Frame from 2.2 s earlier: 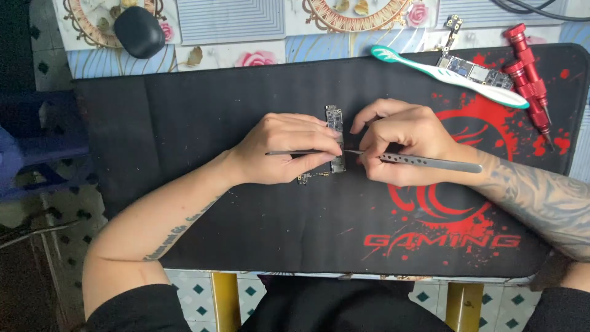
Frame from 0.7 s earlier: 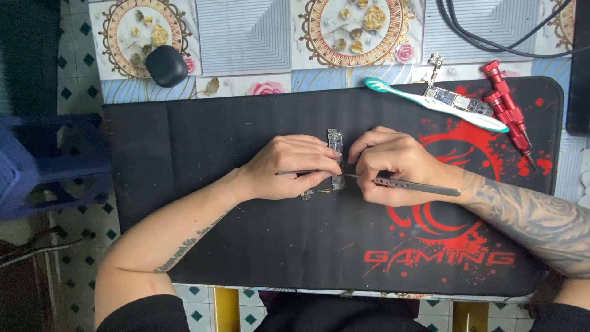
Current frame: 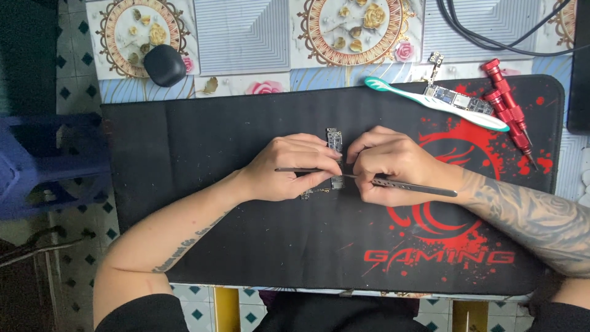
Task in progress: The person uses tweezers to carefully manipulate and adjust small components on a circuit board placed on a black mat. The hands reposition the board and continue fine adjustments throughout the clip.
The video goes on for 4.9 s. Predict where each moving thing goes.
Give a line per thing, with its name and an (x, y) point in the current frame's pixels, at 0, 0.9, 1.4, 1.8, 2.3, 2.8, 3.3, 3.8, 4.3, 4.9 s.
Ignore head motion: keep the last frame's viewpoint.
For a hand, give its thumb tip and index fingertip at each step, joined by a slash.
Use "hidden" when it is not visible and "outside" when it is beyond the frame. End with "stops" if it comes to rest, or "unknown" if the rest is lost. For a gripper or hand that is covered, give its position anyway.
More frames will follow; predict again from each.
silver perforated tweezers: (401, 185) (402, 185) (403, 183) (401, 186) (401, 185) (405, 184) (401, 199) (402, 191) (409, 178) (401, 177)
right hand: (356, 180)/(369, 194) (354, 178)/(372, 191) (355, 174)/(374, 190) (356, 172)/(372, 189) (356, 173)/(371, 188) (357, 175)/(373, 190) (355, 182)/(380, 198) (356, 178)/(373, 194) (356, 175)/(362, 184) (352, 171)/(353, 177)

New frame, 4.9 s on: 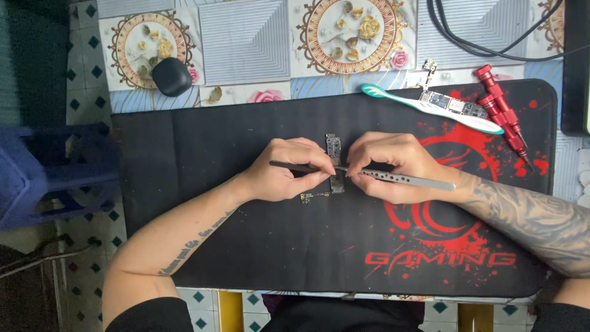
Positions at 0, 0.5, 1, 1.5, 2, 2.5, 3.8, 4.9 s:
left hand: (329, 172)/(336, 174) (328, 172)/(335, 173) (331, 174)/(335, 174) (331, 174)/(336, 172) (329, 167)/(333, 163) (328, 161)/(330, 158) (330, 172)/(334, 170) (332, 174)/(333, 172)

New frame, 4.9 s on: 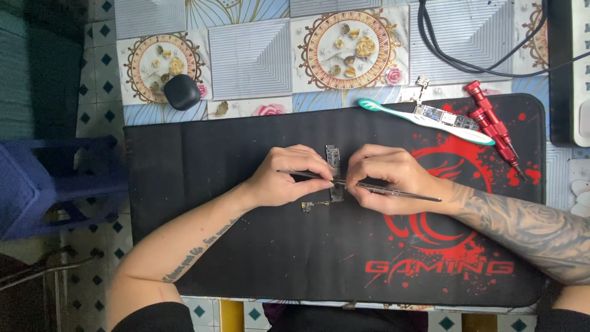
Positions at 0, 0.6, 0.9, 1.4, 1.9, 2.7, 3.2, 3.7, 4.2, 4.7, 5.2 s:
black tweezers: (305, 174) (304, 176) (303, 175) (303, 175) (303, 174) (305, 176) (301, 175) (306, 185) stops
left hand: (330, 183)/(332, 181) (329, 183)/(333, 184) (327, 182)/(331, 182) (327, 180)/(331, 184) (327, 180)/(330, 184) (328, 181)/(332, 183) (325, 178)/(330, 183) (330, 189)/(334, 195) stops
right hand: (350, 186)/(352, 191) (349, 190)/(350, 194) (352, 193)/(352, 196) (349, 184)/(348, 190) (348, 188)/(348, 192) (350, 187)/(353, 194) (352, 186)/(359, 195) (351, 188)/(369, 199) (350, 194)/(367, 205) (350, 196)/(371, 206) (352, 194)/(372, 207)

